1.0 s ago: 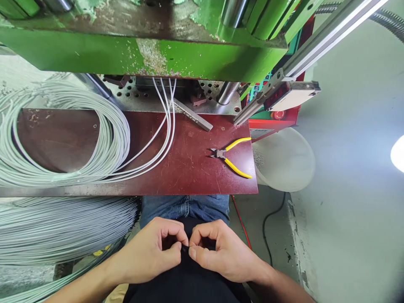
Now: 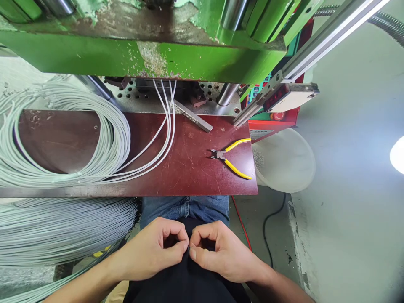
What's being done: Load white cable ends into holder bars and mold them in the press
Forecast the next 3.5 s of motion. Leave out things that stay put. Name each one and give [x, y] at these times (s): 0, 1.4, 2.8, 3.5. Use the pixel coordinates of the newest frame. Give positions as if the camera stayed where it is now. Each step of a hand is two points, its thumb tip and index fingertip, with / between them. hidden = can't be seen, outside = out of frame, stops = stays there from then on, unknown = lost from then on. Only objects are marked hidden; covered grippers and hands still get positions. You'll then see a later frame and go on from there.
left hand: [185, 249]/[180, 258] [190, 236]/[176, 255] [188, 232]/[195, 224] [179, 216]/[185, 218]
right hand: [188, 258]/[195, 263] [189, 255]/[197, 264] [207, 244]/[192, 230] [214, 204]/[205, 201]

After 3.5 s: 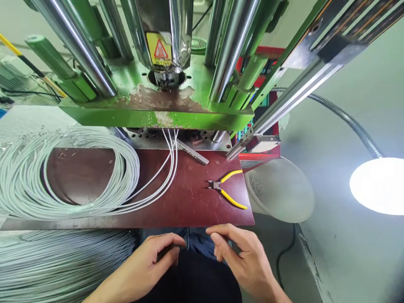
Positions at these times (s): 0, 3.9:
four white cables with molded plugs: [169, 173] [194, 236]
left hand: [181, 247]/[186, 250] [167, 236]/[195, 224]
right hand: [212, 234]/[205, 231] [208, 175]/[207, 184]

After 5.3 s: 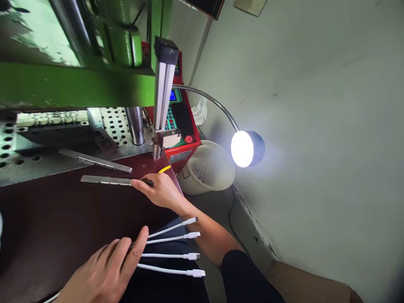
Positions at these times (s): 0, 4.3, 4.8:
slotted metal holder bar: [116, 181] [113, 192] [113, 192]
right hand: [133, 183]/[141, 190] outside outside

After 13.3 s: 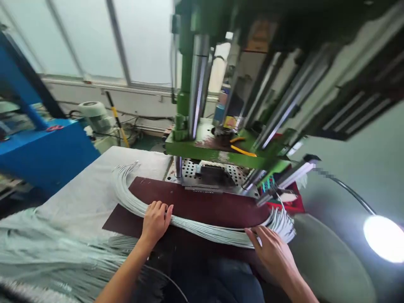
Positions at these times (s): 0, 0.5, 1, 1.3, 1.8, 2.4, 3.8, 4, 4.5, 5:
long bundle of white cables: [199, 229] [205, 225] [190, 215] [194, 216] [197, 219] [194, 222] [191, 219] [190, 218] stops
small bunch of white cables with metal tips: hidden hidden hidden hidden hidden hidden hidden [220, 217] [216, 255] [259, 285]
right hand: [249, 234]/[252, 236] [251, 229]/[257, 220] [243, 219]/[244, 221] [247, 209]/[245, 213] [255, 226]/[257, 230] [226, 218]/[226, 222] [249, 224]/[247, 221] [270, 233]/[270, 229] [257, 240]/[253, 236] [255, 215]/[237, 216]

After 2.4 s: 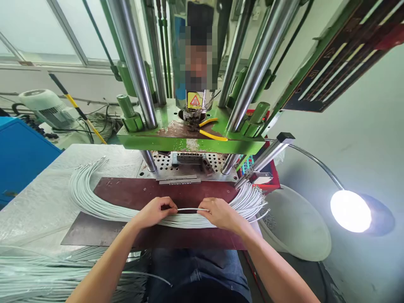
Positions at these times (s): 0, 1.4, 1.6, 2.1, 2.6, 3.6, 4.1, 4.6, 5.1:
slotted metal holder bar: [179, 182] [179, 182] [179, 182] [179, 182] [179, 182] [179, 182] [179, 186] [219, 195] [219, 194]
long bundle of white cables: [167, 220] [161, 219] [159, 219] [156, 219] stops
small bunch of white cables with metal tips: hidden hidden [191, 213] [183, 258] [226, 281] [211, 275] [213, 276] [217, 272] [218, 278]
left hand: [179, 212]/[177, 217] [181, 216]/[169, 222] [184, 214]/[174, 222] [245, 276]/[244, 284] [237, 237]/[242, 247] [212, 217]/[213, 218] [214, 221]/[213, 223] [230, 222]/[228, 221] [229, 216]/[230, 224]
right hand: [198, 211]/[199, 214] [219, 216]/[217, 213] [240, 221]/[241, 215] [221, 237]/[219, 232] [221, 208]/[206, 209] [192, 196]/[187, 195] [183, 190]/[184, 188] [218, 211]/[217, 199] [221, 208]/[215, 197]

